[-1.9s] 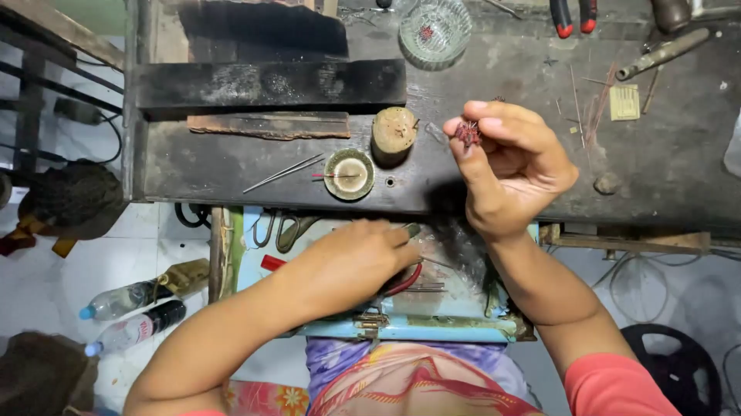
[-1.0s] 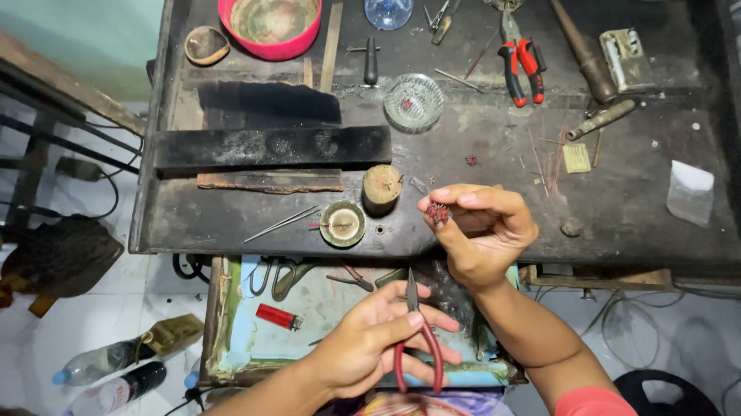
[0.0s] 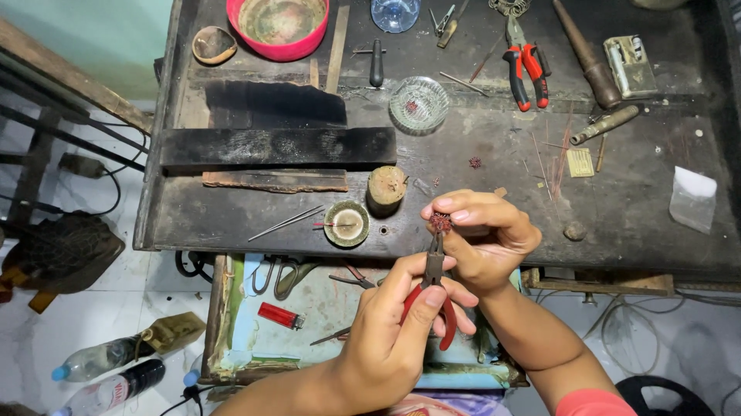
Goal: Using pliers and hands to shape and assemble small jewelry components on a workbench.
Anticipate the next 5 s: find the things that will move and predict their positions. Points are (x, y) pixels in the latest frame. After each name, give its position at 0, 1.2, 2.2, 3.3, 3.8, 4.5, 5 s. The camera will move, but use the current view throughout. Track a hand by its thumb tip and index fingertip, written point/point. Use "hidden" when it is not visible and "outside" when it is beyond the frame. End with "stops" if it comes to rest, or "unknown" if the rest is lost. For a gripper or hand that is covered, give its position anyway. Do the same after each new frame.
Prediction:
spiky copper jewelry ornament: (440, 222) (442, 229) (440, 230) (444, 227) (432, 230) (414, 234) (430, 241)
left hand: (437, 289)/(453, 265) (433, 293)/(452, 278) (431, 291)/(450, 279) (406, 346)/(408, 339) (402, 234)/(411, 220) (402, 230)/(411, 222) (421, 235)/(433, 226)
right hand: (441, 222)/(459, 223) (443, 233)/(462, 230) (442, 235)/(458, 230) (444, 230)/(464, 228) (441, 236)/(465, 231) (711, 145)/(691, 144) unknown

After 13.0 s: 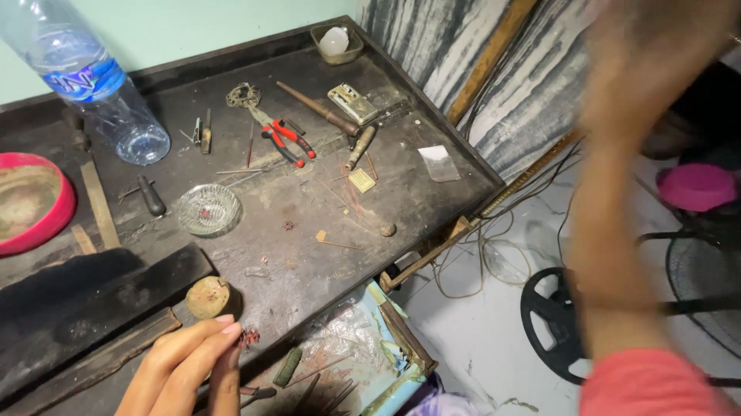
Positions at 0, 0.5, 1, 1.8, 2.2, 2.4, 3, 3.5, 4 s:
spiky copper jewelry ornament: (248, 337) (231, 351) (252, 336) (249, 327) (250, 330) (247, 335) (254, 341) stops
left hand: (235, 340)/(241, 327) (204, 375)/(206, 355) (211, 362)/(216, 339) (222, 360)/(213, 346) (219, 360)/(213, 347) (210, 357)/(215, 355) (220, 379)/(222, 357) (219, 373)/(222, 357) (221, 367)/(233, 362)

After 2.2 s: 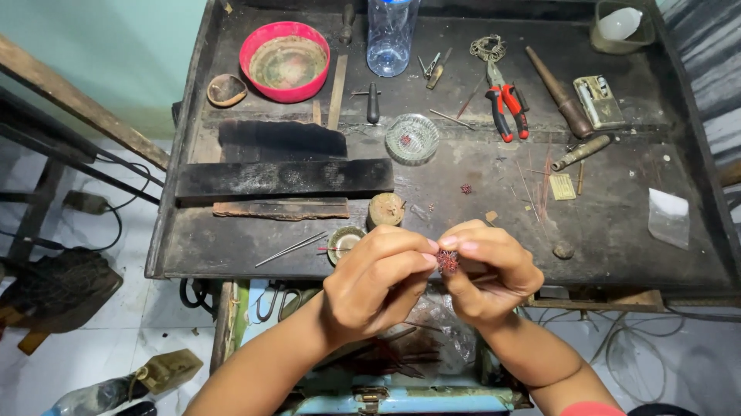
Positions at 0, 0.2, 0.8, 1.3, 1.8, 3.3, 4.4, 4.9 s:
spiky copper jewelry ornament: (448, 261) (445, 264) (448, 273) (447, 271) (446, 275) (447, 278) (446, 277) (448, 270)
left hand: (428, 270)/(432, 257) (433, 264)/(435, 265) (424, 285)/(431, 269) (426, 280)/(431, 269) (430, 277)/(436, 279) (425, 284)/(433, 281) (426, 284)/(436, 278) (428, 275)/(433, 273)
right hand: (446, 269)/(457, 253) (441, 283)/(457, 263) (450, 283)/(470, 269) (443, 281)/(466, 271) (439, 277)/(472, 275) (441, 281)/(463, 285) (440, 279)/(462, 282) (440, 278)/(469, 269)

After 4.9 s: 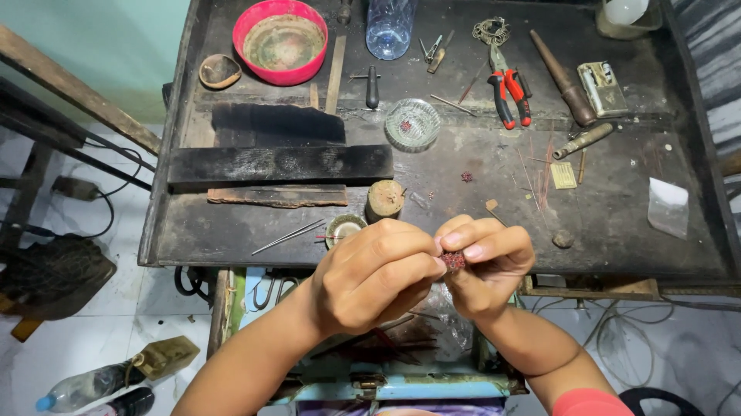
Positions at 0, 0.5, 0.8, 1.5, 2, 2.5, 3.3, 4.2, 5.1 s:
spiky copper jewelry ornament: (453, 260) (452, 256) (452, 246) (449, 225) (443, 221) (451, 231) (445, 231) (447, 249) (445, 253)
left hand: (435, 265)/(440, 264) (437, 267)/(438, 260) (435, 253)/(438, 246) (422, 223)/(426, 218) (423, 220)/(430, 208) (431, 233)/(441, 232) (430, 234)/(437, 241) (428, 254)/(438, 252) (425, 261)/(441, 251)
right hand: (442, 268)/(472, 259) (446, 262)/(478, 249) (445, 246)/(476, 247) (444, 226)/(487, 213) (438, 224)/(471, 216) (443, 232)/(467, 228) (441, 231)/(463, 229) (438, 256)/(460, 251) (437, 254)/(454, 257)

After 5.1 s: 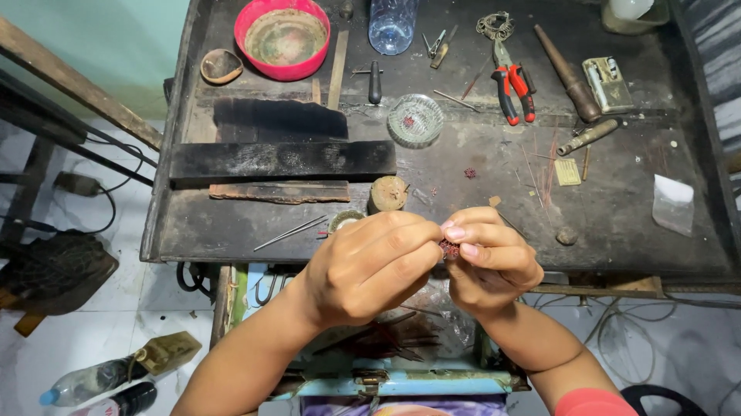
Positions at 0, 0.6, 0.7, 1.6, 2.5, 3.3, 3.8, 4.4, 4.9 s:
spiky copper jewelry ornament: (449, 250) (451, 249) (452, 245) (448, 228) (391, 203) (347, 212) (346, 213) (356, 222) (357, 226)
left hand: (430, 257)/(446, 247) (431, 257)/(441, 250) (433, 255)/(441, 250) (433, 232)/(443, 220) (387, 216)/(380, 207) (348, 217)/(344, 206) (349, 217)/(347, 205) (357, 227)/(356, 214) (356, 234)/(355, 218)
right hand: (441, 250)/(458, 253) (441, 250)/(463, 251) (444, 250)/(467, 245) (448, 229)/(473, 221) (479, 175)/(483, 179) (441, 191)/(437, 185) (469, 177)/(468, 174) (405, 252)/(404, 247) (420, 267)/(425, 259)

